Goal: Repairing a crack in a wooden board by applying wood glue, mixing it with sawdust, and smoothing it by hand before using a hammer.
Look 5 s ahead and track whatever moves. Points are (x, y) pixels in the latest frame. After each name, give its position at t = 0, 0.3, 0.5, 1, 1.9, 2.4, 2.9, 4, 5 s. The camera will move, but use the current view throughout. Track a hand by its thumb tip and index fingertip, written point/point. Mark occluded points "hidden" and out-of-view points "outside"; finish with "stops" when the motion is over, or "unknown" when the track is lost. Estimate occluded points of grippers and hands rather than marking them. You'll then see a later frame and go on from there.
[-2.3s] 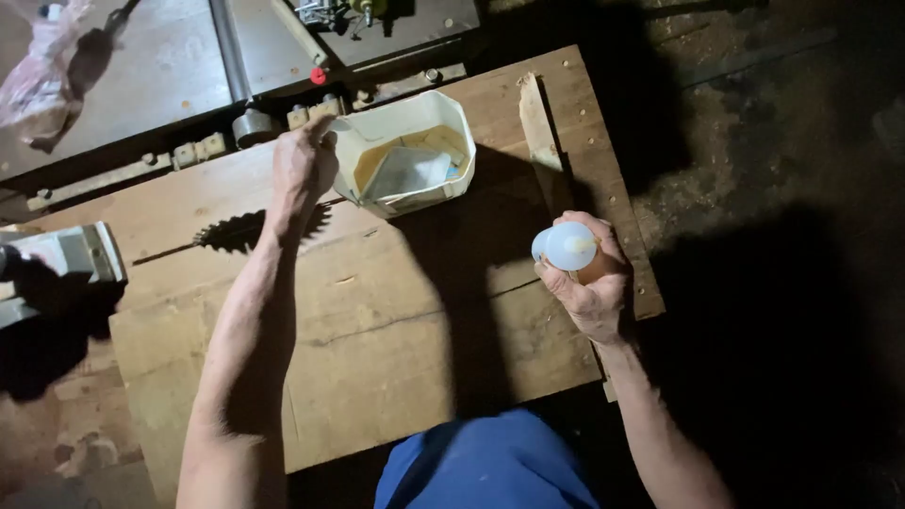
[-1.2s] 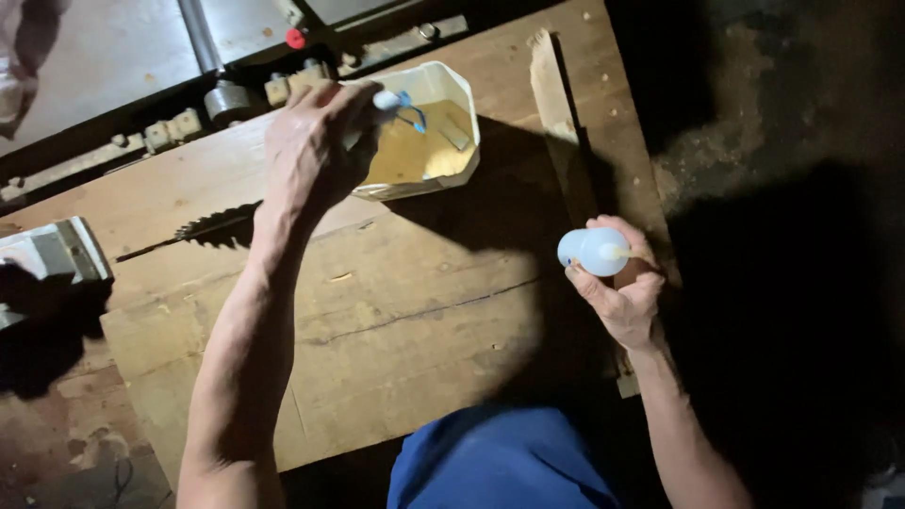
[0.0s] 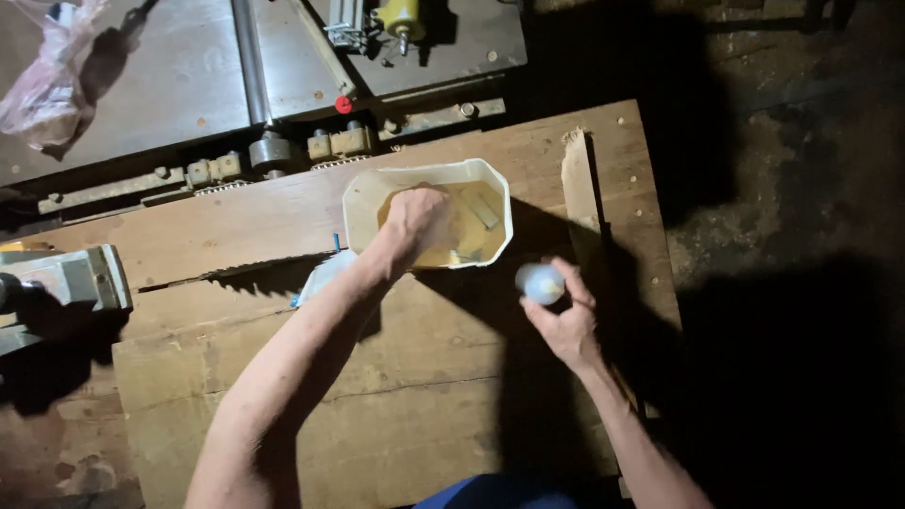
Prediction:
left hand: (435, 214)/(439, 221) (430, 205)/(431, 215) (455, 218)/(435, 214) (403, 201)/(397, 210) (493, 386)/(486, 398) (500, 380)/(492, 396) (539, 379)/(538, 379) (579, 425)/(561, 365) (513, 433)/(495, 398)
right hand: (525, 299)/(549, 260) (524, 293)/(543, 251) (515, 300)/(531, 263) (523, 296)/(536, 253) (576, 331)/(635, 277) (594, 294)/(602, 249) (561, 280)/(550, 265) stops

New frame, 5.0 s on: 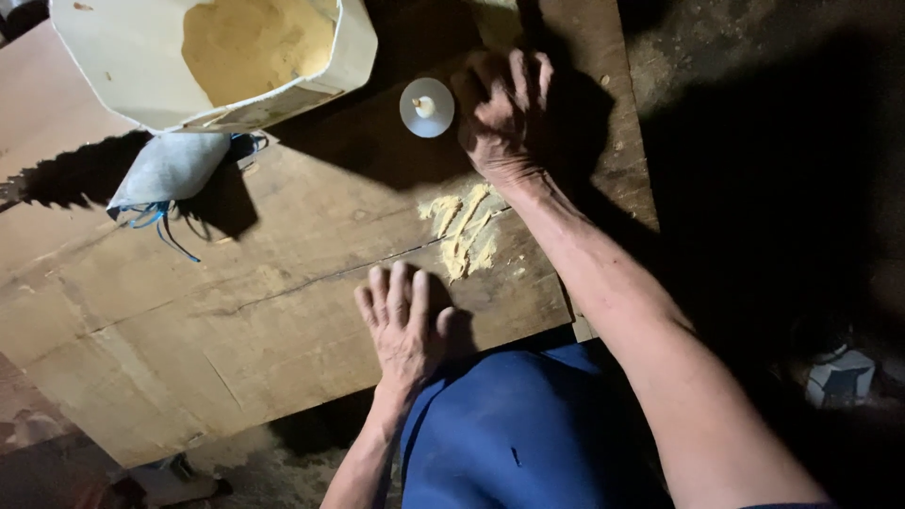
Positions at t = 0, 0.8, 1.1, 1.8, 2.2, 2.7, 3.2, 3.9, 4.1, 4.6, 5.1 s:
small wood chip: hidden hidden (401, 284) (385, 296) (376, 303) stops
left hand: (453, 305)/(422, 273) (420, 285)/(416, 287) (407, 277)/(404, 263) (487, 325)/(465, 265) (508, 326)/(483, 260) (504, 260)/(458, 195) (501, 257)/(466, 195) (535, 296)/(503, 226) (516, 274)/(471, 202) (519, 308)/(477, 249) (508, 285)/(459, 225)
right hand: (465, 103)/(461, 87) (470, 108)/(468, 77) (475, 115)/(474, 74) (463, 89)/(462, 81) (465, 87)/(458, 77) (469, 93)/(458, 75) (464, 102)/(458, 94) (472, 98)/(468, 98) (474, 102)/(465, 93) (472, 109)/(461, 98) (468, 99)/(476, 87)

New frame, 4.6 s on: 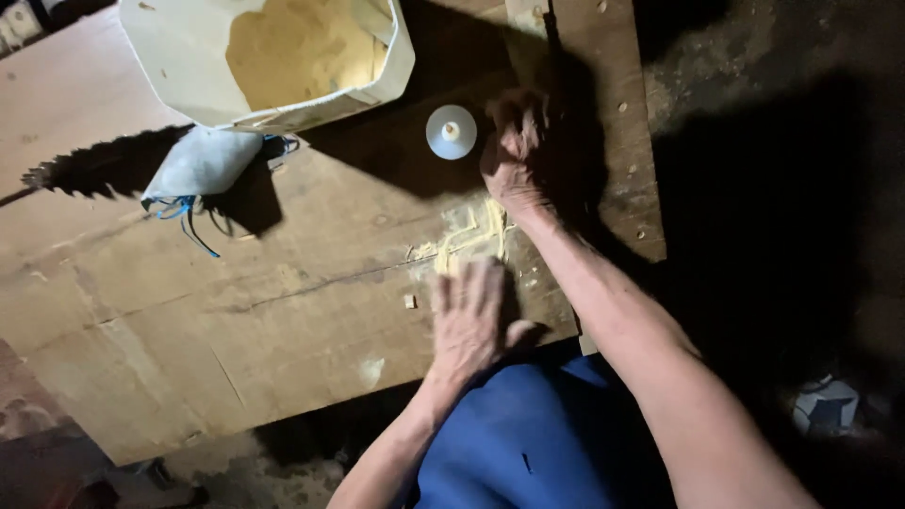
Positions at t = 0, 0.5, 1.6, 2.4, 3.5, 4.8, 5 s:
translucent glue bottle: (451, 131) (451, 131) (451, 131) (451, 131) (451, 131) (466, 296) (476, 288)
left hand: (530, 317)/(492, 258) (520, 294)/(475, 233) (541, 318)/(501, 254) (537, 285)/(494, 216) (519, 316)/(508, 267) (469, 315)/(439, 277) (478, 304)/(447, 268)
right hand: (499, 124)/(490, 113) (492, 115)/(500, 103) (499, 138)/(490, 114) (499, 125)/(489, 104) (487, 147)/(481, 128) (512, 134)/(503, 112) (508, 140)/(497, 106)

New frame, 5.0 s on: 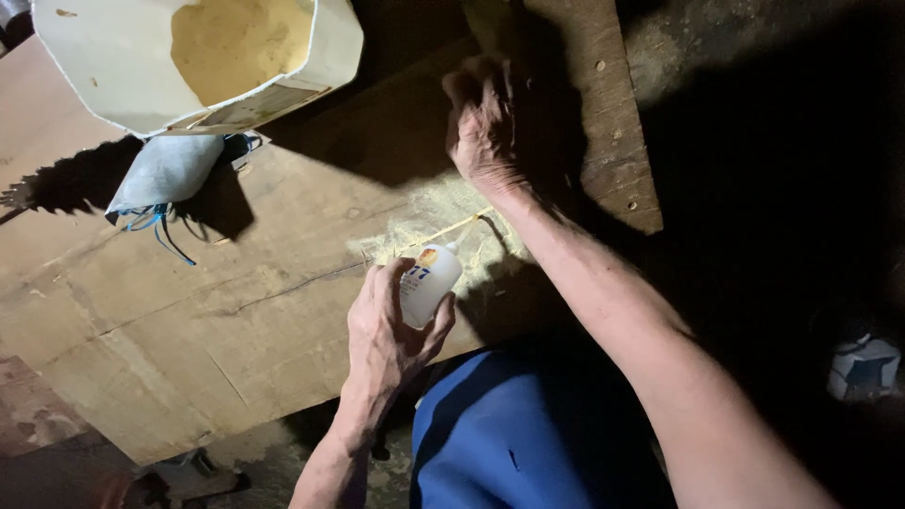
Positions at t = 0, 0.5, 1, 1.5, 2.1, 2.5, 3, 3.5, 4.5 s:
translucent glue bottle: (428, 284) (442, 276) (452, 271) (447, 272) (431, 278) (419, 285) (421, 283) (410, 289) (305, 312)
left hand: (447, 297)/(409, 262) (465, 289)/(420, 254) (478, 283)/(430, 248) (470, 284)/(427, 249) (455, 290)/(412, 258) (443, 295)/(401, 263) (445, 294)/(404, 262) (431, 301)/(393, 268) (303, 338)/(291, 296)
right hand: (469, 119)/(448, 83) (465, 105)/(449, 85) (467, 106)/(452, 87) (473, 114)/(453, 83) (462, 104)/(448, 66) (466, 107)/(451, 79) (471, 106)/(451, 73) (463, 109)/(449, 77) (475, 105)/(457, 60)

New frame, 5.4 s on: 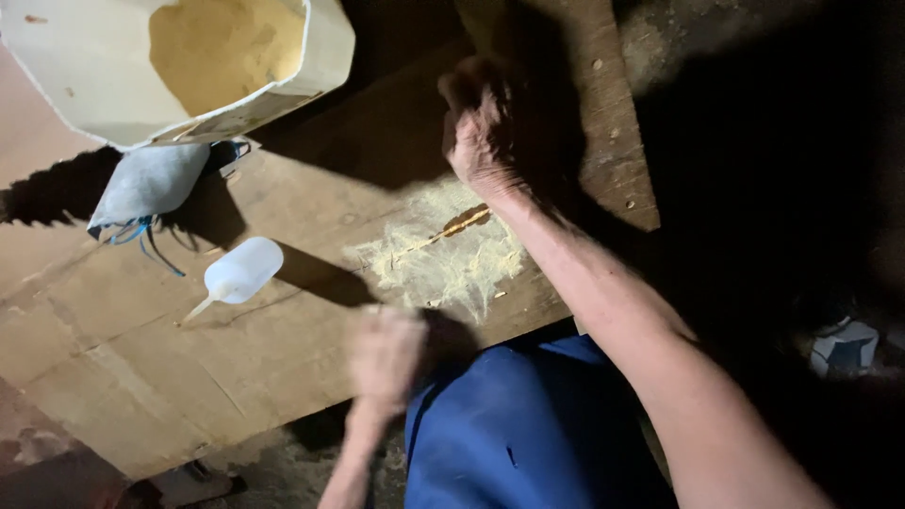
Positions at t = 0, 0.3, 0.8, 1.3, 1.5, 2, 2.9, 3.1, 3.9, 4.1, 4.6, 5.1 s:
left hand: (377, 337)/(381, 336) (472, 317)/(447, 264) (473, 310)/(420, 247) (525, 327)/(535, 270) (523, 291)/(513, 237) (541, 303)/(521, 236) (484, 313)/(428, 255) (475, 298)/(414, 243) (505, 291)/(443, 226) (496, 291)/(440, 230) (493, 318)/(449, 262) (440, 292)/(374, 256)

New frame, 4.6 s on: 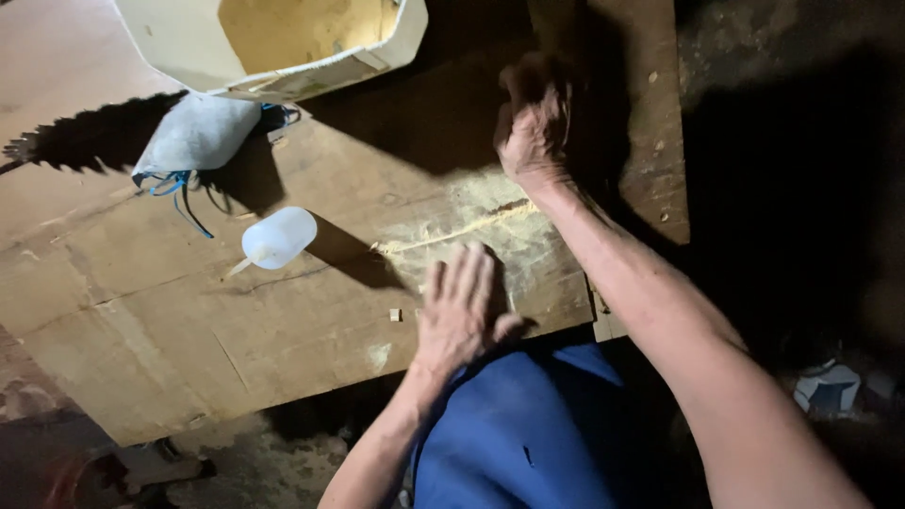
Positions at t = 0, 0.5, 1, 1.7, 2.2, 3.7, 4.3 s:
left hand: (517, 314)/(479, 255) (467, 284)/(407, 240) outside outside (455, 255)/(447, 224) (517, 297)/(465, 224) (435, 291)/(351, 252)

